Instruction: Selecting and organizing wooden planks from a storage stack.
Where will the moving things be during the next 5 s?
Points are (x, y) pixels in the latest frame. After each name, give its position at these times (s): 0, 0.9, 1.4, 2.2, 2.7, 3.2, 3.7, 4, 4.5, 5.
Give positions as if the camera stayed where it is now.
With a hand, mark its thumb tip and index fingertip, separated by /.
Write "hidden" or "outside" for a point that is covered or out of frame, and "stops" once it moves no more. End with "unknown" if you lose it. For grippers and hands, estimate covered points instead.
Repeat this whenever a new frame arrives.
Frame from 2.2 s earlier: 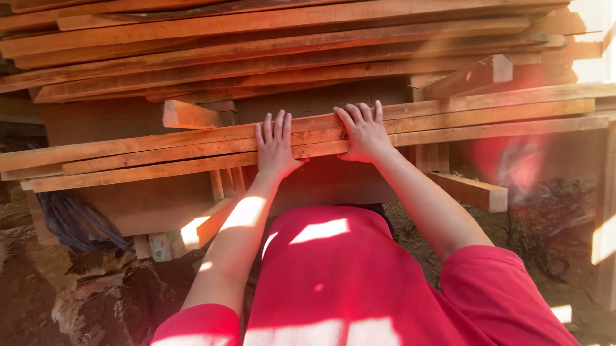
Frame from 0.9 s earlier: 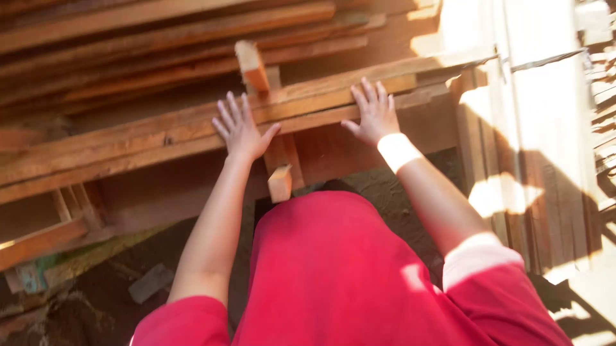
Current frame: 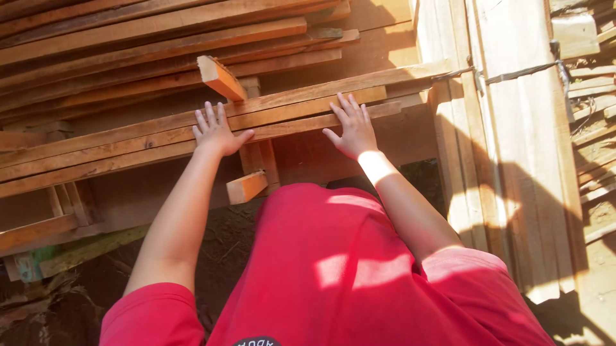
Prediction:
narrow tan wooden plank: (181, 150) (206, 159) (218, 157) (224, 147) (243, 134) stops
left hand: (251, 132)/(219, 104) (316, 114)/(293, 97) (319, 113)/(297, 97) (318, 111)/(297, 95) (324, 116)/(296, 95) (324, 114)/(298, 95) (322, 109)/(301, 95) (321, 109)/(302, 97) (321, 104)/(302, 93) (321, 104)/(302, 92)
right hand: (324, 132)/(330, 104) (392, 103)/(375, 114) (410, 90)/(384, 96) (401, 98)/(370, 107) (379, 132)/(372, 121) (356, 140)/(361, 127) (361, 136)/(358, 125) (360, 142)/(360, 130) (376, 137)/(374, 127) (376, 137)/(373, 124)

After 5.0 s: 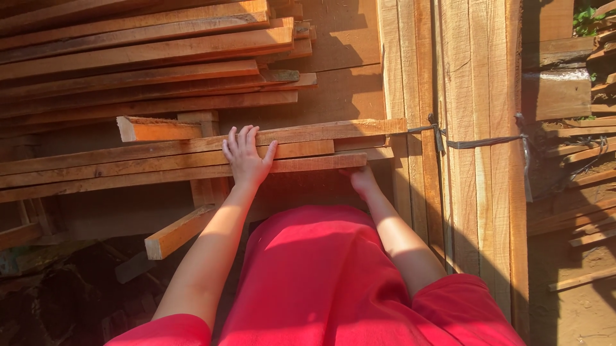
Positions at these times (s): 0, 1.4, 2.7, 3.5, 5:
light brown wooden plank: (375, 154) (377, 148) (380, 153) (375, 153) (343, 157)
right hand: (346, 173)/(344, 159) (362, 134)/(341, 132) (351, 146)/(334, 141) (393, 139)/(385, 142) (349, 151)/(350, 155)

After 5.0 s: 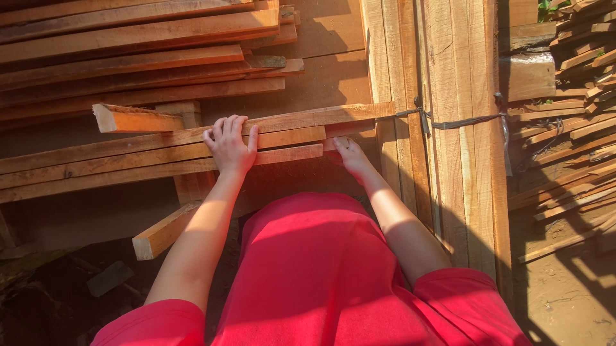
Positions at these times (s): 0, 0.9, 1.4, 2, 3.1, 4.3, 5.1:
reddish wooden plank: (350, 128) (350, 128) (350, 128) (350, 128) (340, 128) (311, 126) (311, 126)
left hand: (257, 126)/(248, 118) (254, 127)/(244, 119) (254, 127)/(245, 118) (254, 127)/(245, 119) (272, 140)/(259, 117) (277, 135)/(272, 115) (271, 133)/(256, 113)
right hand: (334, 139)/(335, 144) (334, 142)/(338, 140) (339, 138)/(343, 135) (334, 143)/(335, 142) (360, 126)/(358, 124) (358, 101)/(357, 103) (364, 105)/(369, 110)

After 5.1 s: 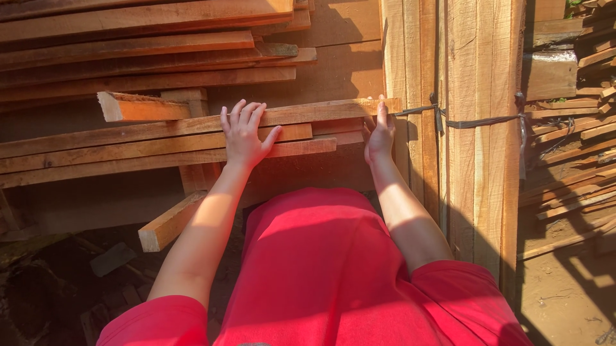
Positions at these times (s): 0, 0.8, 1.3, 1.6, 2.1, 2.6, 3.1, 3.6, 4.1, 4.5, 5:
long pale wooden plank: (178, 128) (165, 130) (162, 130) (163, 132) (166, 128) (160, 129) stops
left hand: (281, 127)/(266, 105) (263, 126)/(247, 111) (264, 125)/(247, 109) (264, 126)/(248, 110) (265, 126)/(250, 110) (266, 125)/(251, 108) (265, 125)/(251, 108) (273, 140)/(256, 108) (275, 141)/(265, 126) (276, 141)/(266, 125) (284, 145)/(263, 105)
right hand: (381, 101)/(383, 105) (359, 109)/(358, 107) (373, 95)/(364, 94) (357, 98)/(357, 91) (354, 97)/(368, 88) (323, 150)/(324, 134) (340, 146)/(346, 131) (299, 139)/(313, 126) (286, 141)/(291, 129) (282, 141)/(282, 122) (298, 138)/(301, 120)

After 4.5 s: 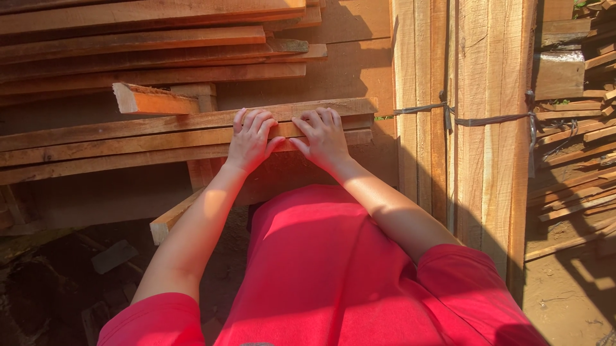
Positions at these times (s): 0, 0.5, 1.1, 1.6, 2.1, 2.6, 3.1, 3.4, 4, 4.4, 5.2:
left hand: (285, 139)/(276, 123) (295, 143)/(275, 102) (288, 145)/(274, 106) (289, 145)/(274, 107) (292, 145)/(277, 107) (292, 145)/(276, 106) (293, 142)/(278, 104) (293, 143)/(278, 106) (295, 144)/(281, 106) (294, 153)/(281, 105) (293, 154)/(280, 105)
right hand: (292, 139)/(293, 120) (308, 136)/(312, 118) (377, 110)/(383, 106) (372, 95)/(363, 92) (379, 84)/(356, 90) (377, 72)/(353, 80) (377, 97)/(365, 96) (366, 103)/(360, 101) (366, 113)/(378, 101) (366, 144)/(367, 129) (380, 80)/(358, 93)

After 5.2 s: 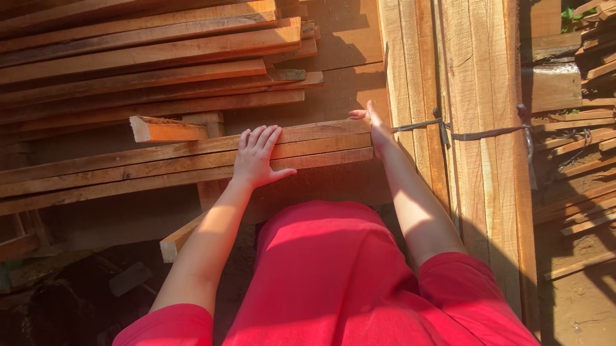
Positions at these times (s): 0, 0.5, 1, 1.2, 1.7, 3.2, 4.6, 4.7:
left hand: (295, 172)/(281, 128) (297, 171)/(283, 127) (296, 170)/(282, 127) (297, 171)/(282, 127) (296, 169)/(282, 126) (132, 190)/(108, 153) (117, 192)/(92, 160) (110, 183)/(90, 160)
right hand: (373, 102)/(353, 114) (365, 112)/(354, 115) (367, 114)/(357, 118) (375, 107)/(359, 117) (354, 116)/(368, 108) (233, 175)/(244, 139) (134, 192)/(107, 148) (133, 192)/(108, 149)

